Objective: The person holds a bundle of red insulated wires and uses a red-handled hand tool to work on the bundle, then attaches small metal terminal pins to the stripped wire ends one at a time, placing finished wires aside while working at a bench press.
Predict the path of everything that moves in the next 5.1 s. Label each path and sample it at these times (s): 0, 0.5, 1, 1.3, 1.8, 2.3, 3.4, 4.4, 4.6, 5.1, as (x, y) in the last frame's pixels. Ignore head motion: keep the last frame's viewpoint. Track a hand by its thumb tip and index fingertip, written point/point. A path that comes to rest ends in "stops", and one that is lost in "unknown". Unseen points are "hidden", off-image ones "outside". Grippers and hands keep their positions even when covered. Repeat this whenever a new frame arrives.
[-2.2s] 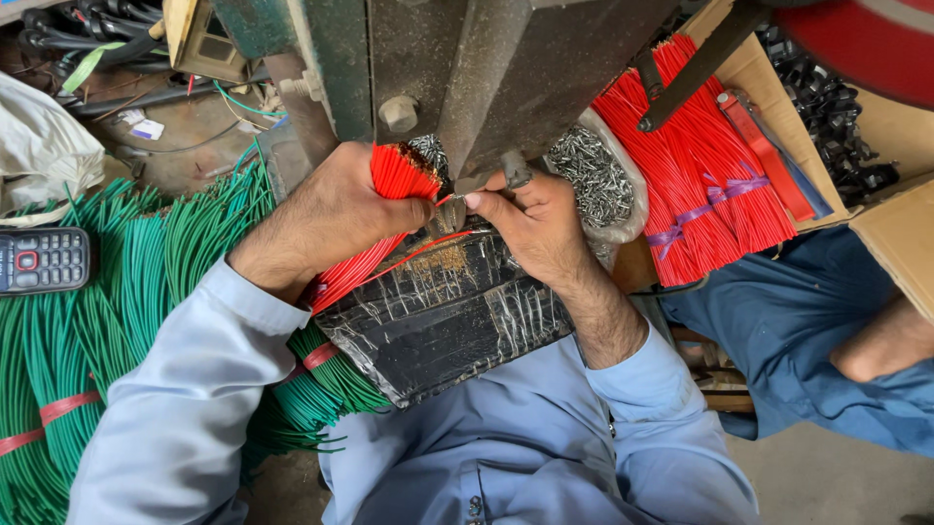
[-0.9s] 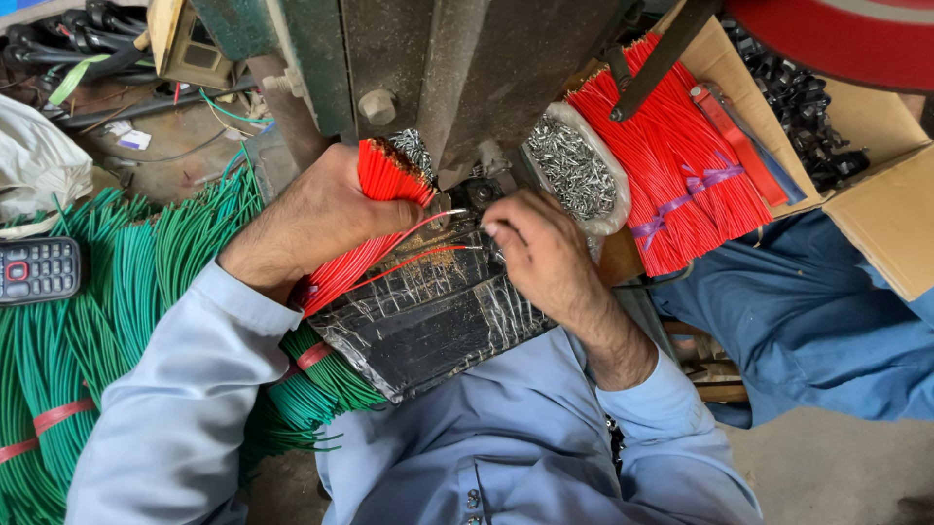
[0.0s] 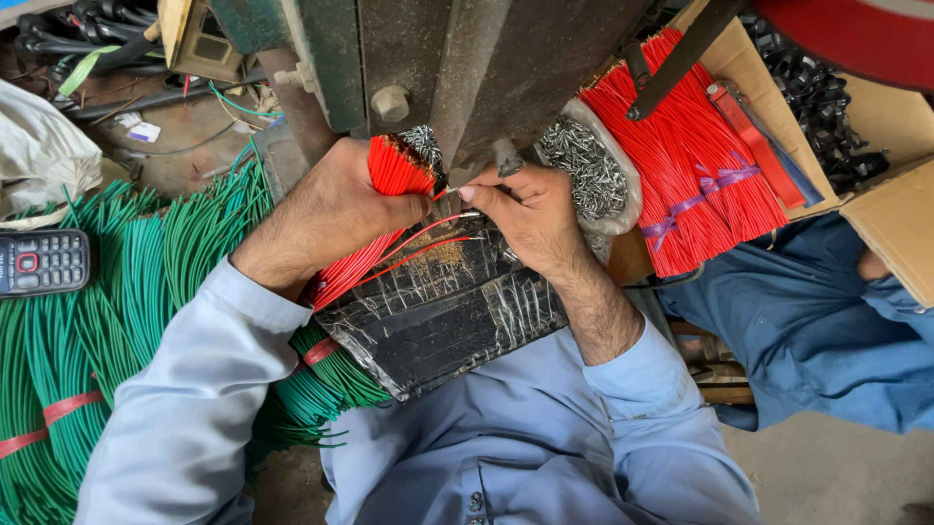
right hand: (468, 193)/(469, 188) (477, 205)/(472, 195) (523, 249)/(525, 239) (522, 211)/(518, 205) (469, 194)/(470, 190) (467, 194)/(465, 186) (512, 180)/(503, 180) (470, 194)/(468, 186) (467, 191)/(466, 185) (518, 260)/(513, 244)

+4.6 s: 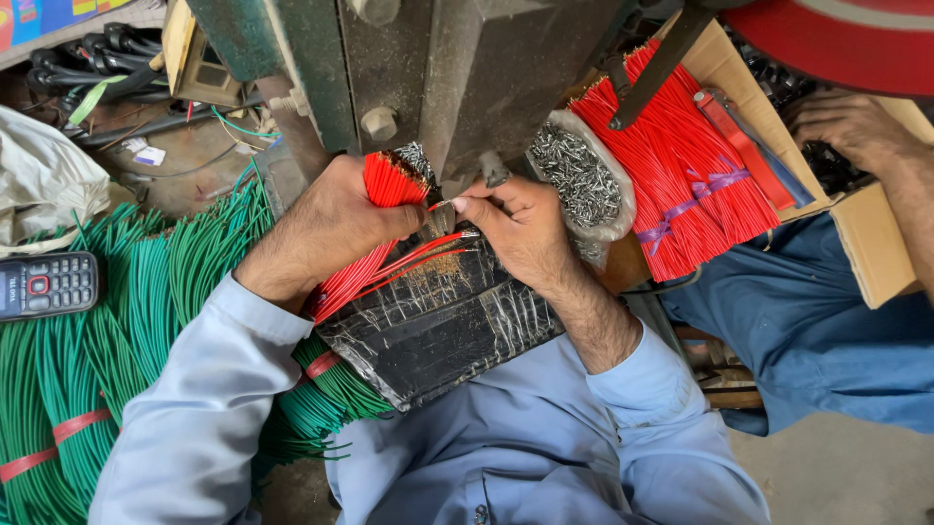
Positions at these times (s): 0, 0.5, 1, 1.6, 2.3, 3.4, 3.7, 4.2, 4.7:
right hand: (462, 203)/(461, 197) (513, 269)/(507, 253) (508, 204)/(500, 200) (471, 199)/(468, 197) (466, 202)/(464, 198) (463, 206)/(465, 201) (466, 205)/(465, 205) (463, 204)/(462, 196) (464, 204)/(462, 195)

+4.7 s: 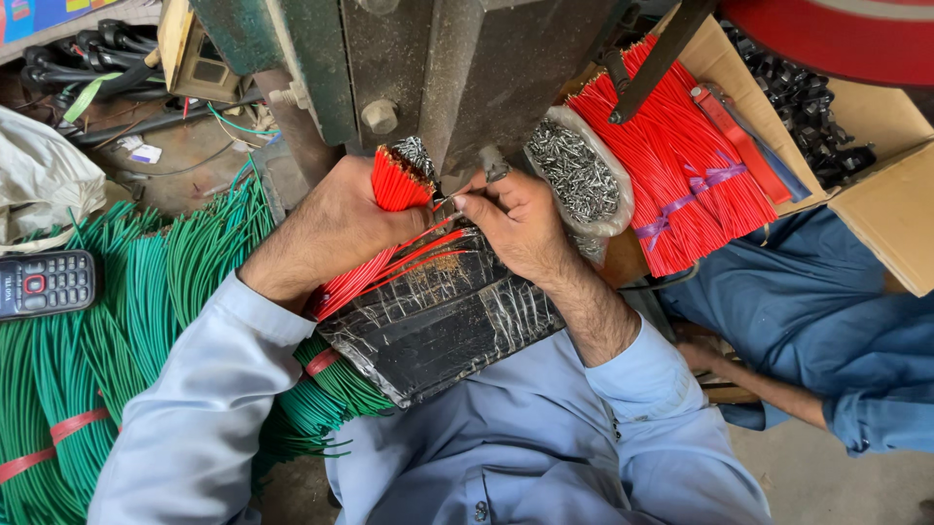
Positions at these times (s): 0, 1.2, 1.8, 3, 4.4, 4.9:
right hand: (461, 201)/(459, 193) (509, 237)/(506, 231) (460, 205)/(464, 202) (559, 191)/(548, 168) (534, 254)/(527, 245) (508, 218)/(501, 208)

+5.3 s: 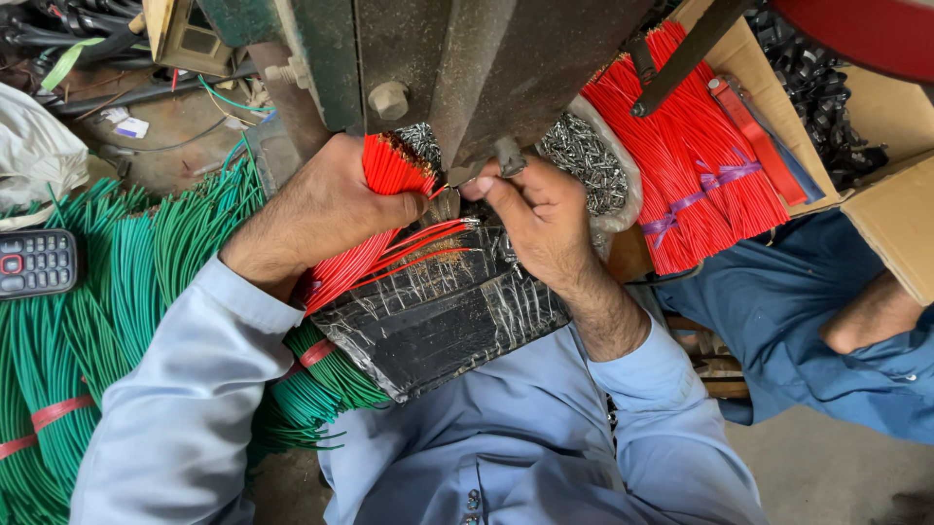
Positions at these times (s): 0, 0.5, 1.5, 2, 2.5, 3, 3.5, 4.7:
right hand: (483, 185)/(479, 179) (467, 192)/(466, 187) (509, 224)/(508, 217) (471, 189)/(472, 185) (466, 187)/(468, 188) (532, 227)/(525, 214) (536, 199)/(528, 190) (467, 188)/(465, 186)

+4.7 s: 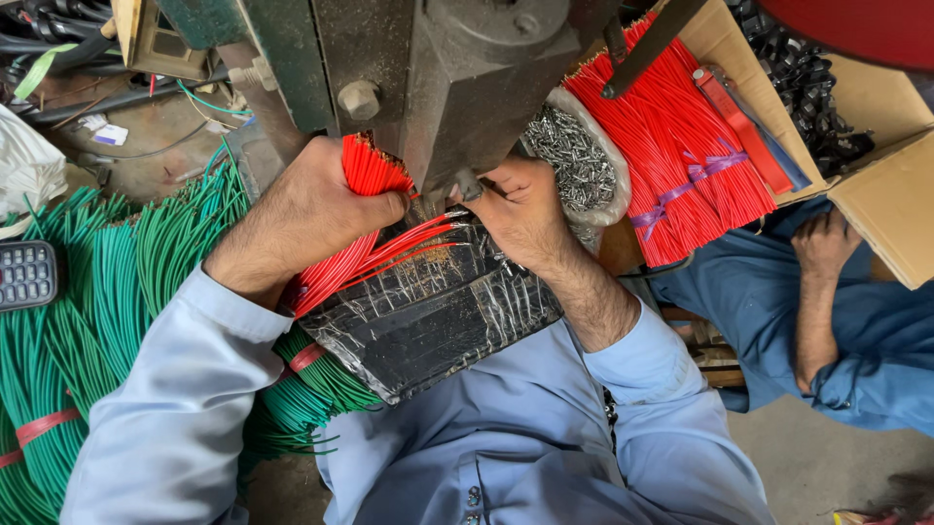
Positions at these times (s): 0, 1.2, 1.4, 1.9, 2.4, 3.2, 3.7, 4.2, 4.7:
left hand: (397, 206)/(396, 203) (404, 206)/(402, 204) (402, 205)/(404, 204) (401, 205)/(405, 199) (409, 209)/(413, 202) (407, 206)/(407, 198) (403, 204)/(409, 196) (406, 204)/(412, 197) (407, 206)/(416, 193)
right hand: (454, 186)/(451, 184) (469, 186)/(465, 178) (456, 189)/(454, 183) (455, 191)/(458, 189) (505, 231)/(502, 220) (457, 188)/(458, 187) (456, 185)/(456, 188) (510, 228)/(499, 216) (520, 229)/(530, 220)

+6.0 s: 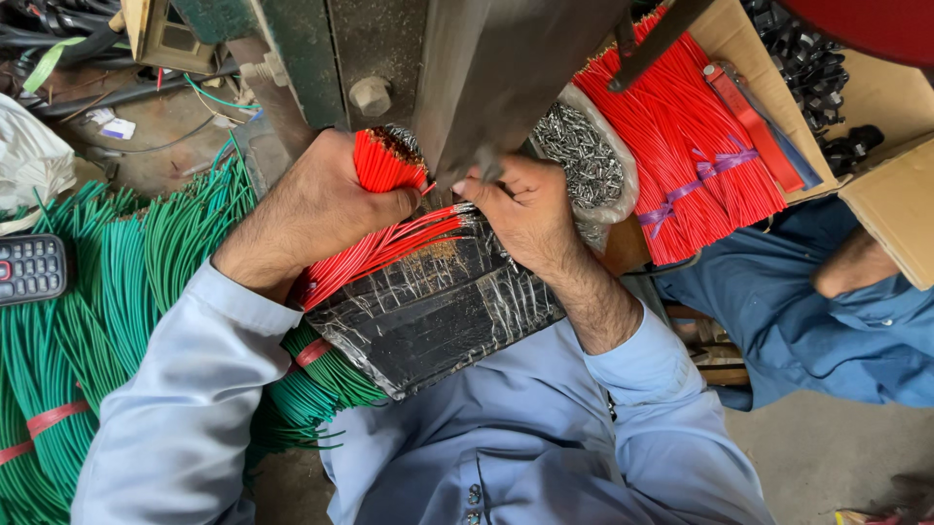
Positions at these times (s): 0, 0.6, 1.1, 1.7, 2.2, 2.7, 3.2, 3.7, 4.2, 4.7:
right hand: (461, 185)/(468, 184) (493, 228)/(487, 218) (502, 191)/(494, 184) (461, 186)/(460, 181) (459, 183)/(458, 176) (518, 237)/(509, 223) (494, 181)/(485, 171) (462, 182)/(468, 182) (521, 229)/(514, 218) (534, 211)/(525, 204)

